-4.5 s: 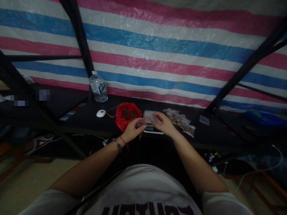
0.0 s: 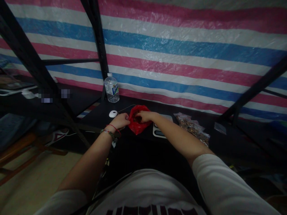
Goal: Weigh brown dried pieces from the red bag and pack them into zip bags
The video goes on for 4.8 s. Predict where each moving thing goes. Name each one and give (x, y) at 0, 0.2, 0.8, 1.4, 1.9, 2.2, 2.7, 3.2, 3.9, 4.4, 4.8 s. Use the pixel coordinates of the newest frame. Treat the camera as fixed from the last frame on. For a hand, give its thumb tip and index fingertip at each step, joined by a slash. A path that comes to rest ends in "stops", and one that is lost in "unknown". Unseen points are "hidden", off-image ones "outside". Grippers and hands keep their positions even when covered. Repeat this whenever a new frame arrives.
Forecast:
red plastic bag of dried pieces: (139, 119) (140, 119) (140, 120) (142, 120) (142, 119) (143, 120) (142, 120) (137, 122) (136, 122) stops
right hand: (141, 122)/(135, 118) (142, 121)/(137, 119) (142, 121)/(138, 120) (144, 117)/(141, 116) (148, 112)/(145, 112) (165, 114)/(163, 108) (154, 118)/(151, 113) (146, 120)/(143, 119) (143, 119)/(141, 114) (142, 117)/(140, 116) (141, 121)/(138, 120)

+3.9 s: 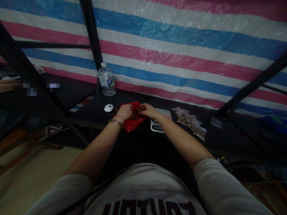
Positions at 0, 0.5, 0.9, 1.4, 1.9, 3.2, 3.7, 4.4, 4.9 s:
small bunch of brown dried pieces: hidden hidden hidden hidden hidden (142, 109) (137, 111) stops
left hand: (132, 109)/(134, 109) (130, 111)/(129, 111) (129, 111)/(130, 113) (133, 113)/(132, 115) (132, 113)/(132, 112) (131, 106)/(132, 100) (128, 111)/(129, 112) (135, 113)/(134, 111) (132, 111)/(135, 112)
right hand: (140, 114)/(139, 108) (139, 112)/(137, 110) (138, 115)/(136, 115) (135, 113)/(134, 114) (134, 115)/(133, 114) (141, 113)/(141, 108) (136, 115)/(134, 113) (137, 114)/(136, 113) (139, 115)/(138, 113)

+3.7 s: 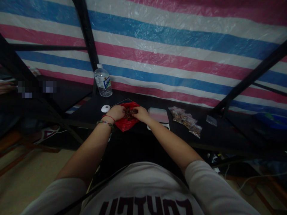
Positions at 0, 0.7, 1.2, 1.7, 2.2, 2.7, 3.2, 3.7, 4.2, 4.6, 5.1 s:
small clear zip bag: hidden hidden hidden hidden hidden hidden hidden (128, 107) (151, 127) (155, 132) (161, 119)
small bunch of brown dried pieces: (134, 111) (133, 111) (135, 111) (134, 111) (134, 110) (138, 109) (152, 110) (159, 115) stops
left hand: (125, 112)/(126, 112) (132, 113)/(131, 111) (129, 111)/(132, 112) (130, 113)/(131, 114) (130, 110)/(132, 109) (133, 105)/(135, 102) (131, 109)/(133, 107) (132, 108)/(129, 99) (153, 129)/(156, 116) (157, 136)/(162, 121) (155, 124)/(154, 116)
right hand: (133, 115)/(131, 112) (133, 114)/(133, 113) (136, 115)/(135, 113) (134, 114)/(133, 113) (133, 114)/(132, 111) (135, 113)/(135, 108) (150, 114)/(151, 108) (161, 115)/(164, 108) (155, 128)/(151, 126) (157, 133)/(154, 135) (168, 124)/(161, 119)

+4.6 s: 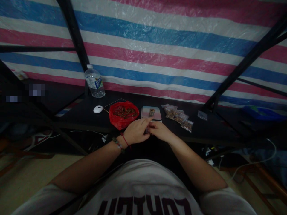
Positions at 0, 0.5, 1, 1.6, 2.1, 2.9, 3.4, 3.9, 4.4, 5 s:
small clear zip bag: (148, 129) (152, 116) (153, 116) (145, 128) (138, 124) (143, 122) (145, 123) (145, 122) (136, 123) (148, 126)
small bunch of brown dried pieces: (152, 112) (152, 112) (152, 112) (152, 112) (152, 113) (151, 118) (146, 122) hidden hidden hidden
left hand: (149, 133)/(153, 118) (146, 121)/(146, 113) (139, 112)/(138, 111) (151, 134)/(151, 124) (141, 116)/(141, 114) (148, 127)/(145, 120) (150, 129)/(147, 120) (147, 125)/(145, 116) (137, 115)/(142, 115) (148, 126)/(152, 125)
right hand: (149, 130)/(146, 132) (158, 120)/(152, 116) (157, 120)/(154, 114) (146, 128)/(147, 132) (152, 113)/(155, 106) (147, 123)/(149, 115) (150, 124)/(144, 118) (152, 125)/(146, 114) (153, 113)/(154, 105) (153, 120)/(153, 121)

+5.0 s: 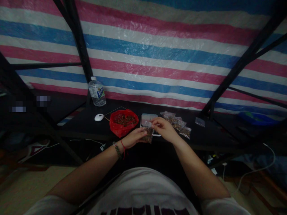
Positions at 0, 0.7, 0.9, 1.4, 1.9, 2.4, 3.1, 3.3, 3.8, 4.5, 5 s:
small clear zip bag: (147, 133) (148, 128) (149, 130) (148, 129) (149, 129) (148, 131) (147, 134) (147, 132) (148, 128) (177, 110) (167, 117)
left hand: (147, 132)/(151, 132) (147, 127)/(147, 126) (148, 130)/(148, 127) (144, 124)/(142, 124) (144, 125)/(143, 125) (145, 127)/(145, 128) (145, 129)/(146, 130) (144, 128)/(144, 128) (141, 124)/(140, 125) (136, 119)/(135, 118) (124, 125)/(124, 123)
right hand: (151, 127)/(152, 128) (151, 125)/(151, 120) (152, 125)/(151, 126) (152, 124)/(152, 125) (152, 124)/(152, 124) (150, 126)/(150, 127) (148, 129)/(146, 130) (150, 128)/(151, 129) (148, 129)/(150, 124) (180, 110)/(181, 108) (167, 117)/(167, 115)

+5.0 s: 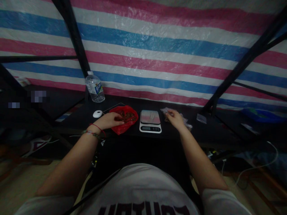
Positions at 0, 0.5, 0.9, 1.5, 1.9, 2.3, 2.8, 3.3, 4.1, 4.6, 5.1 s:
red plastic bag of dried pieces: (124, 119) (127, 110) (127, 114) (125, 117) (124, 119) stops
left hand: (123, 122)/(123, 120) (119, 108)/(121, 109) (116, 117)/(121, 121) (124, 114)/(128, 115) (127, 117)/(129, 116) (126, 118)/(126, 117) (126, 117)/(127, 115) (128, 117)/(128, 115) (129, 119)/(128, 118) (127, 118)/(128, 117) (129, 113)/(129, 109)
right hand: (167, 113)/(167, 111) (153, 115)/(156, 108) (153, 116)/(156, 109) (145, 115)/(144, 109) (130, 114)/(131, 110) (132, 112)/(131, 113) (129, 115)/(129, 116) (129, 116)/(129, 116) (135, 114)/(131, 114) (131, 117)/(128, 117) (130, 118)/(127, 115)

